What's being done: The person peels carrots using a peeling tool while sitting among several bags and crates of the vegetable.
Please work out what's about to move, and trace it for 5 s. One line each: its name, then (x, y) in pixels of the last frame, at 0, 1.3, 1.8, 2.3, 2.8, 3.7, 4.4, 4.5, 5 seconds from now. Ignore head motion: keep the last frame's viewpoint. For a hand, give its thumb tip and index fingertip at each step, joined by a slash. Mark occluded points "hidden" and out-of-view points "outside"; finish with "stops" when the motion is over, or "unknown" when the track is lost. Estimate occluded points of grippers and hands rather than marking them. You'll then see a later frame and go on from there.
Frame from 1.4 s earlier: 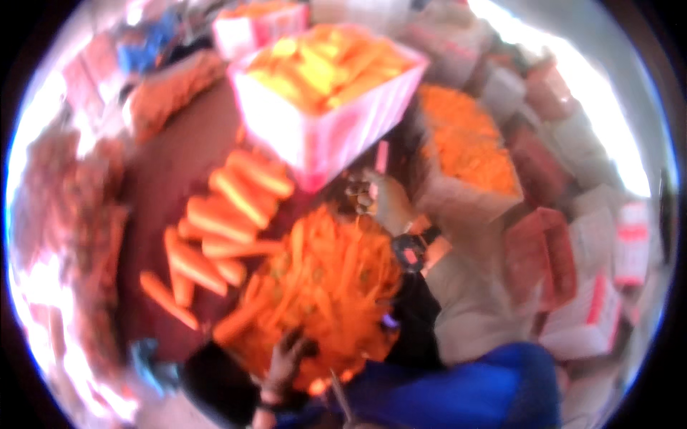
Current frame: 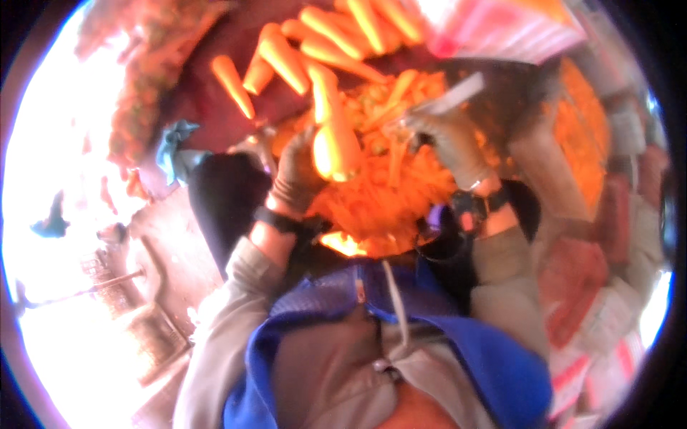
large tapered carrot: (334, 129) (345, 147) (351, 149) (361, 156) (363, 162) (363, 160) (367, 165) (360, 157) (359, 153)
metal peeling tool: (440, 104) (385, 129) (390, 136) (406, 117) (420, 100) (409, 124) (448, 98) (433, 109) (425, 122)
left hand: (313, 127)/(339, 122) (339, 132)/(367, 135) (345, 130)/(376, 137) (350, 134)/(382, 144) (351, 135)/(385, 152) (354, 133)/(387, 146) (356, 139)/(386, 151) (350, 134)/(384, 144) (349, 134)/(378, 145)
right hand: (410, 115)/(409, 119) (379, 133)/(379, 131) (377, 148)/(378, 150) (386, 141)/(386, 132) (393, 141)/(395, 137) (387, 145)/(390, 147) (409, 121)/(410, 113) (403, 133)/(401, 128) (397, 134)/(396, 138)

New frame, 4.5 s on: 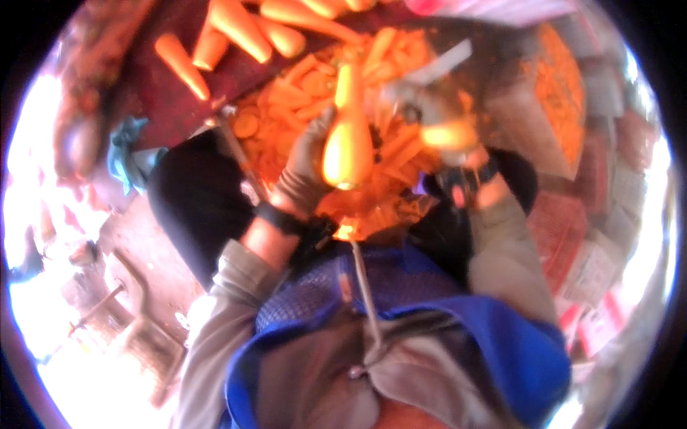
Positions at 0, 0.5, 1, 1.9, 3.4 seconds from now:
large tapered carrot: (348, 132) (345, 127) (365, 148) (347, 139) (359, 169)
metal peeling tool: (429, 73) (424, 89) (437, 59) (449, 53) (432, 75)
left hand: (333, 104)/(372, 113) (330, 104)/(364, 114) (352, 121)/(381, 136) (344, 122)/(373, 132) (347, 170)/(376, 166)
right hand: (395, 100)/(392, 94) (392, 103)/(389, 107) (414, 70)/(418, 66) (423, 61)/(422, 70) (406, 108)/(404, 119)

